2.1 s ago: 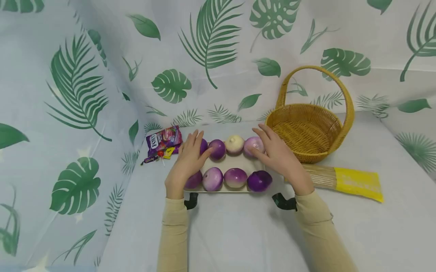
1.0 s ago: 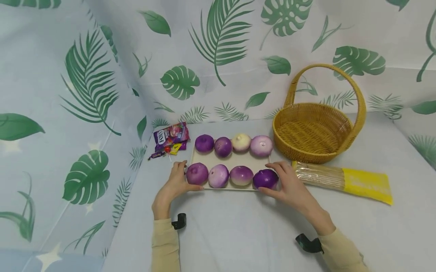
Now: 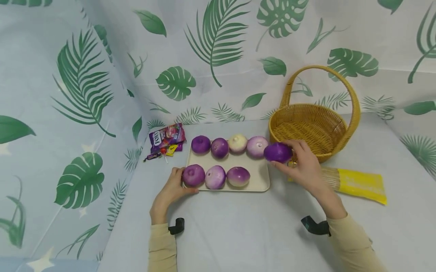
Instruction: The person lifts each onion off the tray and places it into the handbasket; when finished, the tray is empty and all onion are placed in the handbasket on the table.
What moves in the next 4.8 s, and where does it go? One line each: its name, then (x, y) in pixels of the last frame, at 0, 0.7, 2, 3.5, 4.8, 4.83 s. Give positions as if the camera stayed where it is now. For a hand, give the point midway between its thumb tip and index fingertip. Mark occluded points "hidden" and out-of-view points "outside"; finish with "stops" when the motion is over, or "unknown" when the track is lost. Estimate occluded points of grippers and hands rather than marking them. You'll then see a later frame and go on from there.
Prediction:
purple and pale pink onion: (277, 153) (292, 140) (316, 137) stops
purple and cream onion: (238, 177) (238, 177) (237, 177) (288, 134) stops
right hand: (284, 154) (300, 138) (242, 176) (299, 128) (222, 177) (222, 177)

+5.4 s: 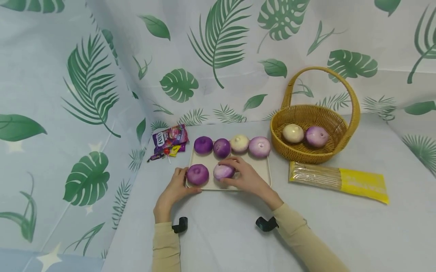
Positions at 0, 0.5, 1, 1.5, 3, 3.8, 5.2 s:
lilac and purple onion: (223, 172) (257, 149) (288, 135) hidden (317, 145) stops
magenta onion: (198, 175) (198, 175) (198, 175) (198, 175) (196, 174) (197, 171) (292, 140)
right hand: (228, 172) (262, 148) (297, 131) (291, 133) (203, 174) (204, 171) (308, 127)

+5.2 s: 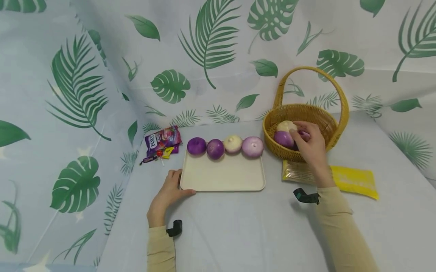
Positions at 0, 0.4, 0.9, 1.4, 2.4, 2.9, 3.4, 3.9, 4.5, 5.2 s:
pale pink and purple onion: (253, 147) (253, 147) (249, 146) (250, 145) (278, 124) (274, 125) stops
cream white onion: (232, 144) (232, 144) (232, 144) (232, 144) (232, 144) (232, 144) (232, 144) (232, 144) (242, 140) (280, 116)
right hand: (299, 126) (277, 133) (253, 144) (255, 143) (282, 120) (284, 119) (251, 133) (239, 143) (249, 138) (287, 115)

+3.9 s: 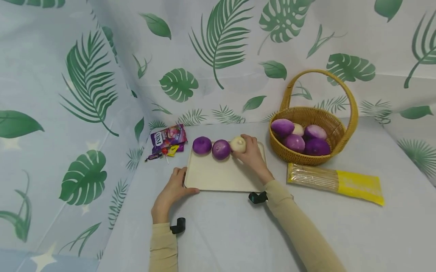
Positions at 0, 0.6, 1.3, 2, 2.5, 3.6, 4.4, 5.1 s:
cream white onion: (238, 145) (248, 141) (287, 118) (307, 123) (288, 114) stops
mottled purple onion: (221, 150) (221, 150) (221, 150) (221, 150) (221, 150) (221, 147) (271, 120) (307, 107)
right hand: (245, 144) (255, 140) (295, 117) (318, 114) (285, 128) (229, 147) (280, 122) (315, 106)

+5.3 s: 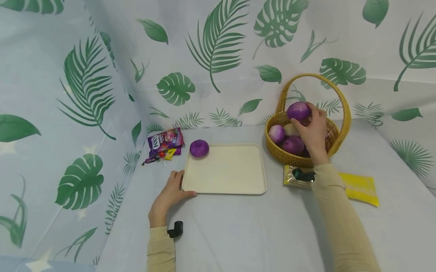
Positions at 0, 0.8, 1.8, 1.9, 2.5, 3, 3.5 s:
deep purple onion: (199, 149) (199, 149) (199, 149) (199, 149) (196, 149) (202, 146) (234, 133)
right hand: (306, 111) (297, 120) (218, 142) (214, 143) (204, 147) (210, 146) (243, 134)

